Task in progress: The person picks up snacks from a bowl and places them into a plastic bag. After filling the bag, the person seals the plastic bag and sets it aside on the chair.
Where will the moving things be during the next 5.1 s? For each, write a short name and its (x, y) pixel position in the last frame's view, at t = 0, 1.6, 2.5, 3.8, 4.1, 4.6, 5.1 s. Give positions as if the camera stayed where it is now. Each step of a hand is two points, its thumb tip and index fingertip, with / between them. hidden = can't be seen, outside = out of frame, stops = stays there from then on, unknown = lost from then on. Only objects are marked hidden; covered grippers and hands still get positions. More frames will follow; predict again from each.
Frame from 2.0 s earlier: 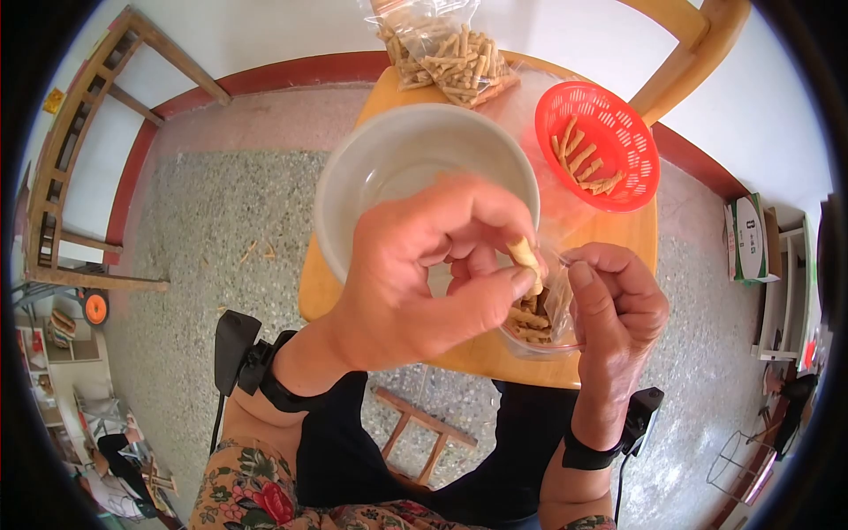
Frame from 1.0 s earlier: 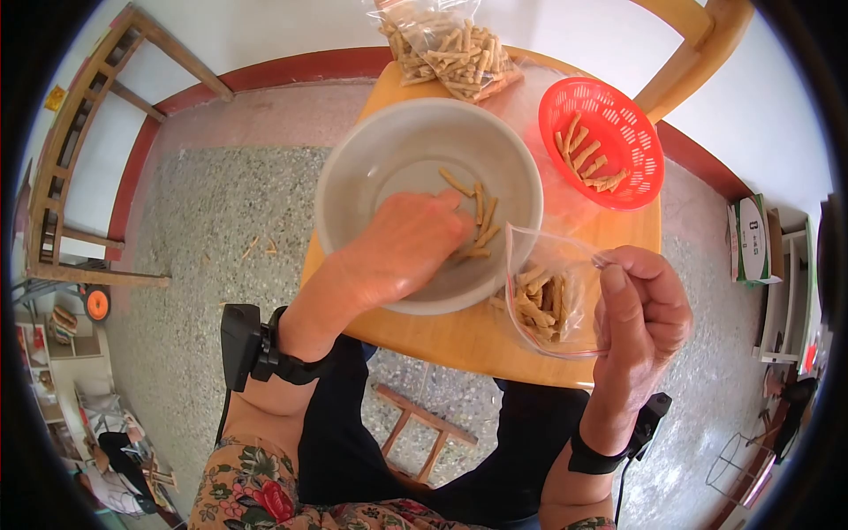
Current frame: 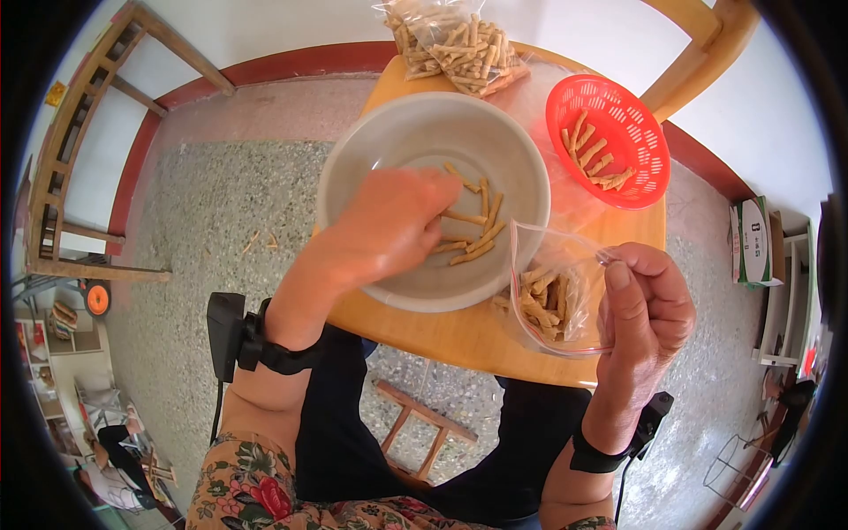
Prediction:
tan snack stick: hidden hidden hidden (452, 245) (474, 222) (489, 197) (479, 176)
left hand: (429, 215)/(437, 207) (428, 243)/(437, 234) (469, 234)/(478, 194) (425, 244)/(420, 233) (436, 230)/(441, 221) (463, 212)/(478, 194) (473, 197)/(493, 162)
right hand: (613, 269)/(613, 255) (608, 268)/(610, 254) (596, 269)/(595, 255) (611, 267)/(611, 252) (613, 265)/(611, 254) (602, 264)/(600, 254) (600, 266)/(599, 252)

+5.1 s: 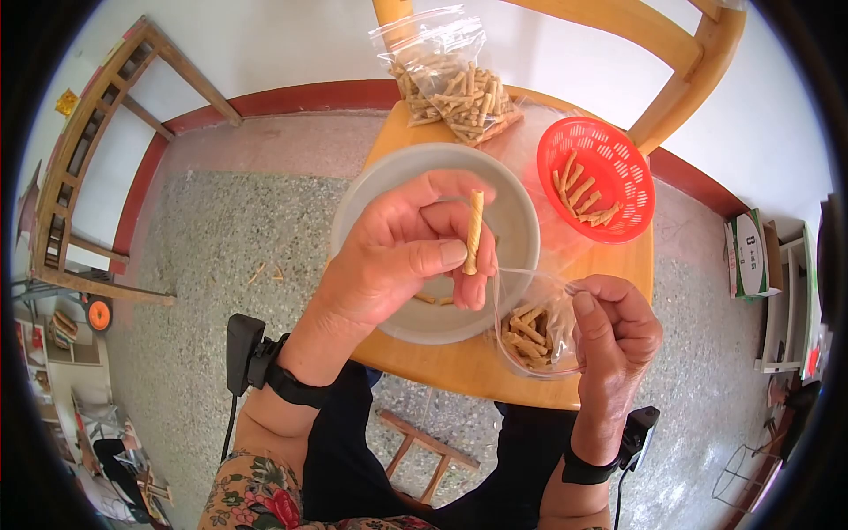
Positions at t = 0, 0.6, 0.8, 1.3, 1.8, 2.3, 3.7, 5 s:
tan snack stick: (473, 232) (483, 257) hidden hidden hidden hidden hidden hidden
tan snack stick: hidden hidden hidden (460, 297) (460, 297) (460, 297) (460, 297) (490, 236)
left hand: (469, 250)/(485, 219) (489, 280)/(487, 256) (504, 305)/(518, 274) (443, 265)/(449, 252) (430, 265)/(439, 253) (469, 258)/(481, 211) (448, 274)/(451, 262) (467, 245)/(479, 234)

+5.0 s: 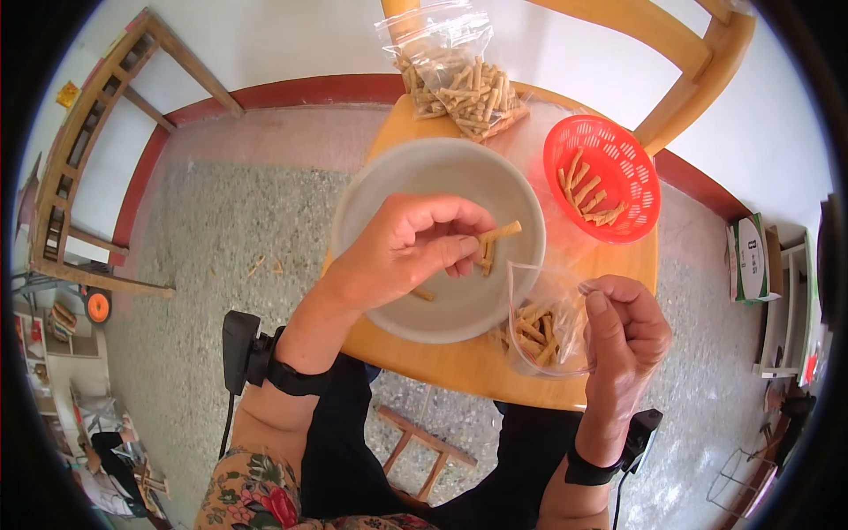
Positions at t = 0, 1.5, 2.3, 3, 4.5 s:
small clear zip bag of snack sticks: (547, 323) (551, 344) (546, 353) (555, 352) (543, 333)
tan snack stick: (497, 233) (562, 327) hidden hidden hidden
left hand: (473, 242)/(485, 231) (528, 327)/(556, 311) (512, 342)/(536, 329) (514, 346)/(528, 338) (430, 238)/(436, 229)
right hand: (593, 298)/(594, 286) (582, 304)/(581, 291) (566, 310)/(564, 299) (562, 315)/(563, 301) (594, 307)/(595, 297)

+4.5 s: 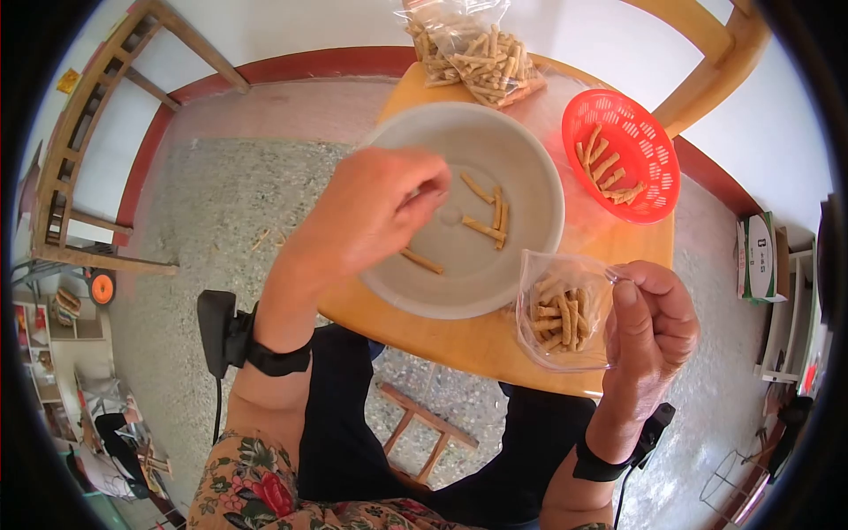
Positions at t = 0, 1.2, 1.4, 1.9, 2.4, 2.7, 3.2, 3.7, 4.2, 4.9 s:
small clear zip bag of snack sticks: (563, 313) (563, 308) (563, 307) (559, 308) (566, 318) (574, 329) (573, 306) (568, 308) (567, 307) (568, 316)
tan snack stick: (423, 261) hidden hidden (504, 218) (553, 302) hidden hidden hidden hidden hidden
tan snack stick: hidden hidden hidden hidden hidden hidden hidden (469, 243) (522, 194) (544, 270)
left hand: (443, 204)/(449, 194) (443, 259)/(444, 247) (464, 244)/(472, 235) (495, 245)/(513, 213) (517, 300)/(544, 289) (551, 303)/(574, 295) (444, 221)/(469, 205) (449, 232)/(452, 231) (498, 221)/(526, 176) (534, 299)/(542, 267)

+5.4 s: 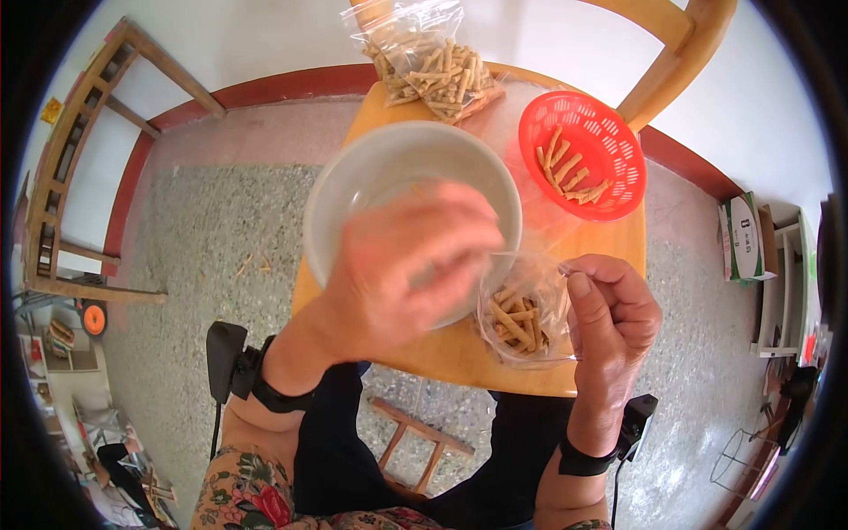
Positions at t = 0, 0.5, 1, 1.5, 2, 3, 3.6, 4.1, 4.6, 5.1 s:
tan snack stick: hidden hidden hidden (414, 241) (440, 222) (455, 241) hidden hidden hidden hidden
tan snack stick: hidden hidden hidden hidden hidden hidden (377, 217) (377, 217) (398, 226) (424, 238)
left hand: (476, 256)/(489, 249) (426, 244)/(460, 216) (420, 254)/(435, 246) (398, 243)/(400, 231) (420, 234)/(425, 226) (452, 240)/(454, 212) (497, 303)/(510, 288) (488, 307)/(510, 294) (379, 230)/(393, 214) (388, 226)/(394, 217)

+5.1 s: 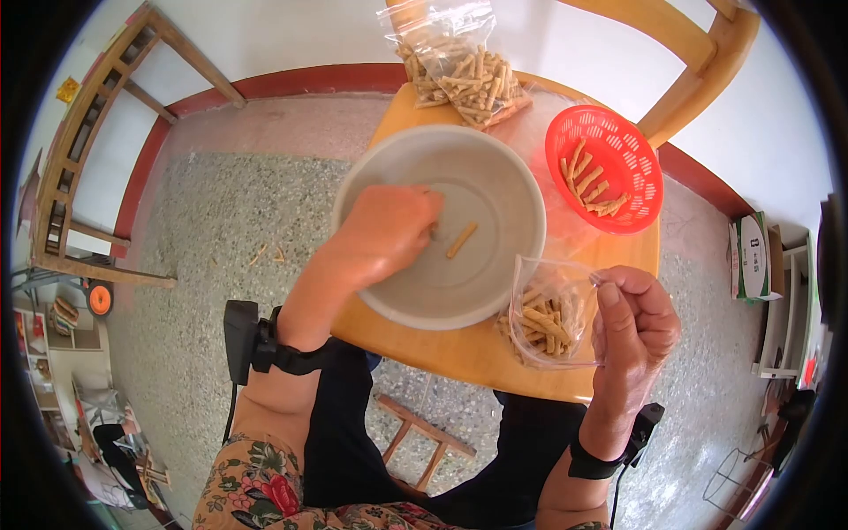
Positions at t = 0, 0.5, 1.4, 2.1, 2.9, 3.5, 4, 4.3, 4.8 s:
small clear zip bag of snack sticks: (551, 315) (549, 318) (548, 318) (547, 316) (549, 319) (557, 352) (553, 319) stops
tan snack stick: (462, 241) (496, 258) (514, 244) (508, 231) (517, 267) (576, 343) hidden hidden hidden
left hand: (417, 226)/(423, 217) (495, 266)/(506, 249) (513, 246)/(531, 247) (502, 231)/(529, 227) (517, 286)/(517, 265) (566, 345)/(576, 333) (511, 244)/(519, 226) (438, 226)/(450, 208) (426, 234)/(429, 235)

